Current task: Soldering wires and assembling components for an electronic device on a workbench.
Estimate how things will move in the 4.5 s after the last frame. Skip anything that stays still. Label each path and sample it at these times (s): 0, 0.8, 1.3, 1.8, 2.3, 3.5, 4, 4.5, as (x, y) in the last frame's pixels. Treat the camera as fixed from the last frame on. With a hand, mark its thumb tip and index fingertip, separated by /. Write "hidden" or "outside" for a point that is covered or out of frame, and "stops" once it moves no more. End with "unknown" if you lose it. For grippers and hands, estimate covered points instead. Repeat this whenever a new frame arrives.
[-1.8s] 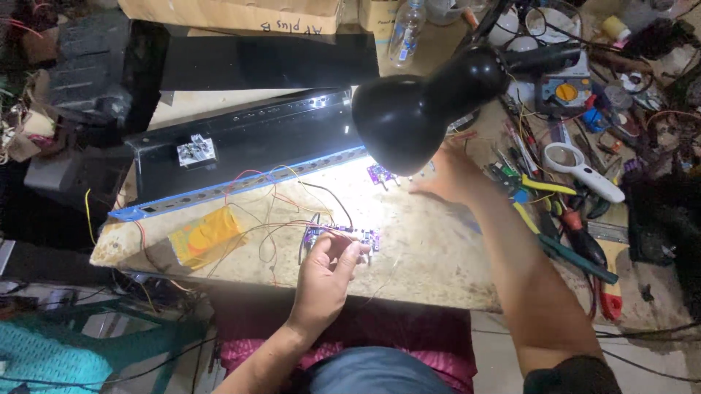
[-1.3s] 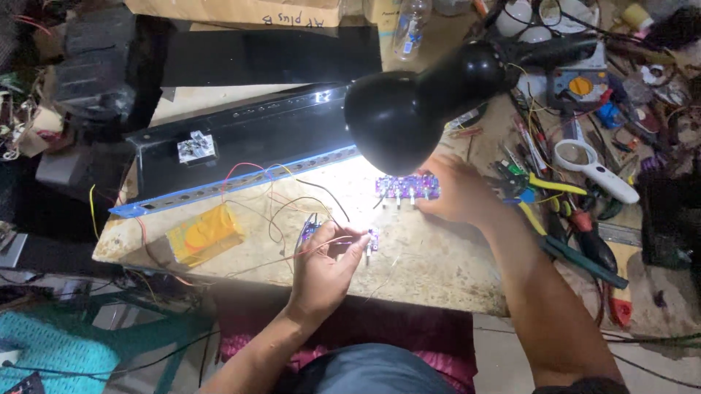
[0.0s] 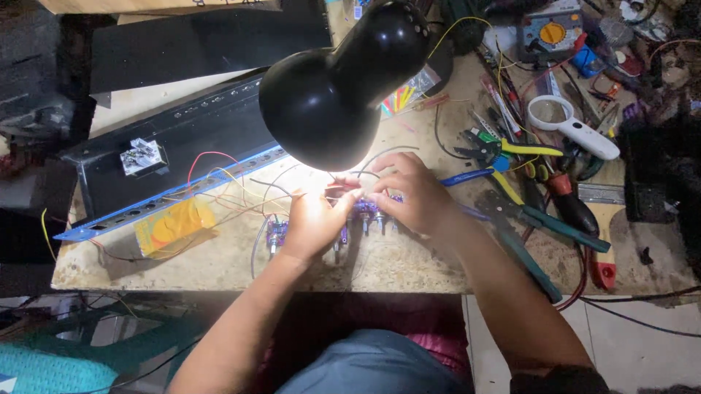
purple circuit board with knobs and wires: (370, 208) (377, 210) (357, 213) (356, 212) (354, 211) (349, 209) stops
left hand: (362, 192)/(359, 191) (373, 182)/(368, 188) (376, 231)/(363, 217) (391, 252)/(369, 214) (391, 251)/(371, 210) (389, 250)/(371, 210) (390, 250)/(365, 221) (387, 251)/(362, 225)

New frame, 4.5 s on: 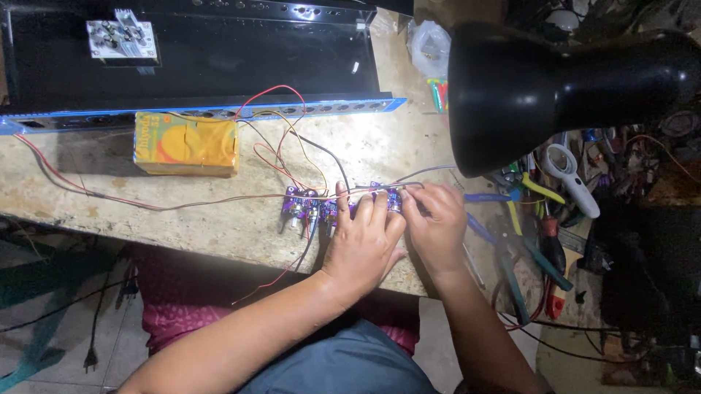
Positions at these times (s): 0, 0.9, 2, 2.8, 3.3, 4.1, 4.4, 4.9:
purple circuit board with knobs and wires: (387, 200) (420, 215) (406, 206) (346, 58) (332, 69) (325, 84) (331, 82) (331, 83)
left hand: (403, 251)/(390, 219) (371, 273)/(362, 270) (366, 198)/(344, 192) (219, 5)/(222, 3) (224, 35)/(225, 30) (275, 90)/(270, 88) (271, 100)/(269, 103) (262, 105)/(268, 104)
right hand: (403, 194)/(405, 190) (373, 194)/(378, 177) (411, 230)/(421, 194) (368, 135)/(373, 108) (350, 96)/(341, 64) (339, 85)/(325, 73) (348, 80)/(333, 68) (350, 81)/(333, 67)

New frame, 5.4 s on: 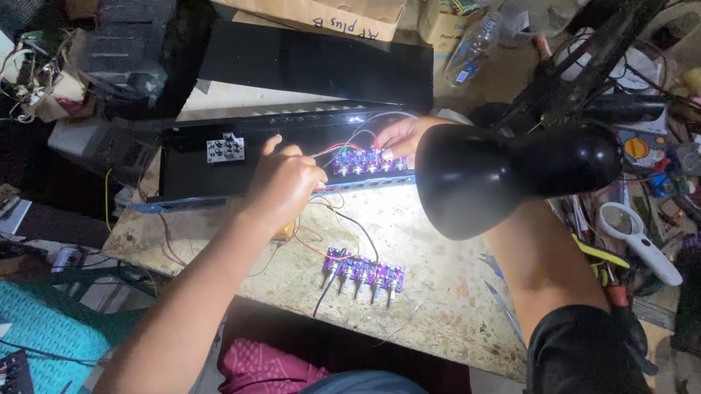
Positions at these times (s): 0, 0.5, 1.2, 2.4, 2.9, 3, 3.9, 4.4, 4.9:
left hand: (318, 184)/(320, 183) (321, 185)/(321, 182) (323, 184)/(320, 183) (320, 183)/(321, 182) (323, 185)/(322, 182) (323, 185)/(321, 182) (322, 186)/(321, 183) (321, 183)/(322, 183) (309, 172)/(316, 174)
right hand: (384, 161)/(371, 151) (388, 159)/(375, 149) (389, 160)/(378, 148) (387, 159)/(375, 148) (386, 160)/(373, 150) (386, 160)/(374, 150) (386, 156)/(374, 151) (388, 162)/(373, 160) (378, 176)/(373, 168)

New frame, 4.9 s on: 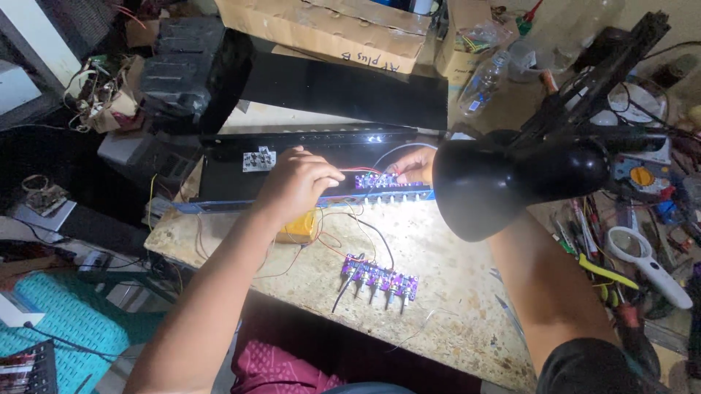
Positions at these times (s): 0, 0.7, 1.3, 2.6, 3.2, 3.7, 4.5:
yellow taped box: (296, 227) (296, 227) (296, 227) (252, 241) (121, 271) (133, 274) (182, 247)
left hand: (332, 181)/(338, 183) (274, 198)/(278, 194) (265, 210)/(266, 206) (248, 263)/(234, 226) (81, 252)/(84, 229) (93, 249)/(124, 250) (158, 226)/(169, 220)
right hand: (394, 188)/(390, 182) (387, 188)/(387, 183) (387, 185)/(386, 182) (469, 237)/(475, 233) (427, 271)/(428, 251) (420, 280)/(422, 260) (428, 285)/(432, 268)

